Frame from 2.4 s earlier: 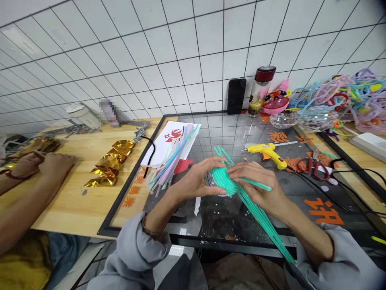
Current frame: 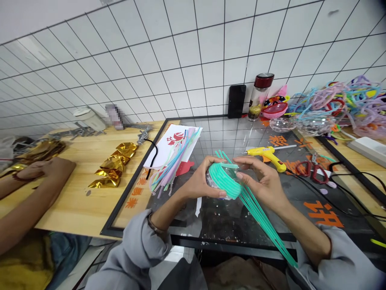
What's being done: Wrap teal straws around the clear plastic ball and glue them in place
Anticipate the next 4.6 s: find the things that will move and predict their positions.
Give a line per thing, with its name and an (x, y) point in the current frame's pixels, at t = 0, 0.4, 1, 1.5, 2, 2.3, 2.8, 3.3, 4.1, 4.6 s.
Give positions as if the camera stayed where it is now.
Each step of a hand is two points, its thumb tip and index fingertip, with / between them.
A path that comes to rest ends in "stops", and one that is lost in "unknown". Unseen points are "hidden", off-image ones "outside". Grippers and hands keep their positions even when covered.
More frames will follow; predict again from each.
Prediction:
yellow hot glue gun: (267, 155) (267, 155) (264, 153) (261, 144) (247, 157) stops
left hand: (227, 199)/(222, 165) (223, 199)/(222, 168) (214, 186)/(215, 162) (216, 192)/(216, 163) (218, 197)/(219, 167) stops
right hand: (236, 173)/(234, 163) (237, 176)/(227, 174) (258, 158)/(273, 155) (257, 153)/(264, 151) (246, 165)/(253, 160) (245, 165)/(251, 162) (245, 166)/(252, 164) stops

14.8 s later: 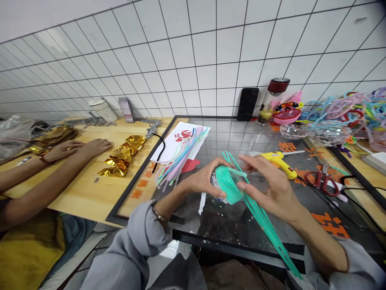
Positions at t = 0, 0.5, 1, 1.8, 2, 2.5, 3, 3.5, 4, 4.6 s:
left hand: (226, 201)/(229, 170) (226, 202)/(230, 171) (224, 202)/(229, 171) (224, 202)/(230, 171) (225, 203)/(230, 171) (225, 202)/(231, 173) (225, 200)/(235, 173) (226, 196)/(238, 172) (231, 207)/(239, 171) (230, 209)/(236, 169)
right hand: (240, 181)/(238, 159) (246, 180)/(240, 182) (245, 184)/(242, 187) (244, 188)/(238, 191) (243, 189)/(238, 191) (243, 190)/(239, 192) (244, 188)/(240, 191) stops

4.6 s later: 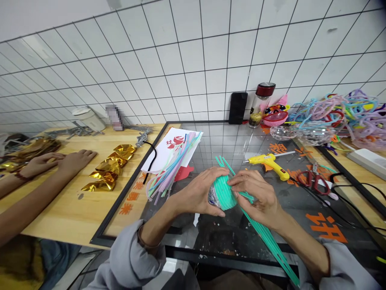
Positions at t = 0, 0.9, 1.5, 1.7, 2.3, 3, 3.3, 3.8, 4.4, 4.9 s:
left hand: (226, 218)/(230, 175) (225, 211)/(232, 179) (226, 213)/(232, 179) (226, 213)/(232, 180) (228, 215)/(232, 179) (224, 209)/(225, 172) stops
right hand: (239, 193)/(233, 196) (237, 193)/(233, 197) (236, 194)/(233, 197) (236, 193)/(234, 196) (235, 191)/(234, 194) (242, 191)/(229, 192) (240, 193)/(224, 192) (239, 193)/(225, 190) (239, 194)/(224, 189) (235, 192)/(232, 178)

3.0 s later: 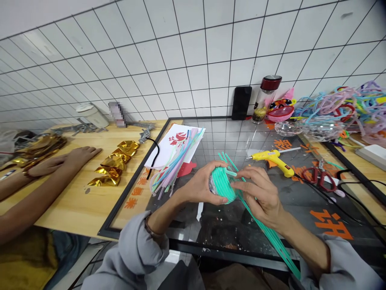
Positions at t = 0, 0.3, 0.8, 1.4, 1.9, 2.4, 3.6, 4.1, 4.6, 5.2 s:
yellow hot glue gun: (273, 160) (273, 160) (273, 160) (273, 160) (273, 160) (273, 160) (273, 160) (273, 160) (269, 158) (266, 152)
right hand: (246, 187)/(233, 188) (243, 189)/(228, 188) (243, 189)/(228, 186) (243, 190)/(227, 185) (239, 187)/(236, 173) (240, 188)/(232, 188) (240, 187)/(231, 185) (241, 186)/(231, 185) (266, 160)/(278, 159) (265, 159)/(271, 154)

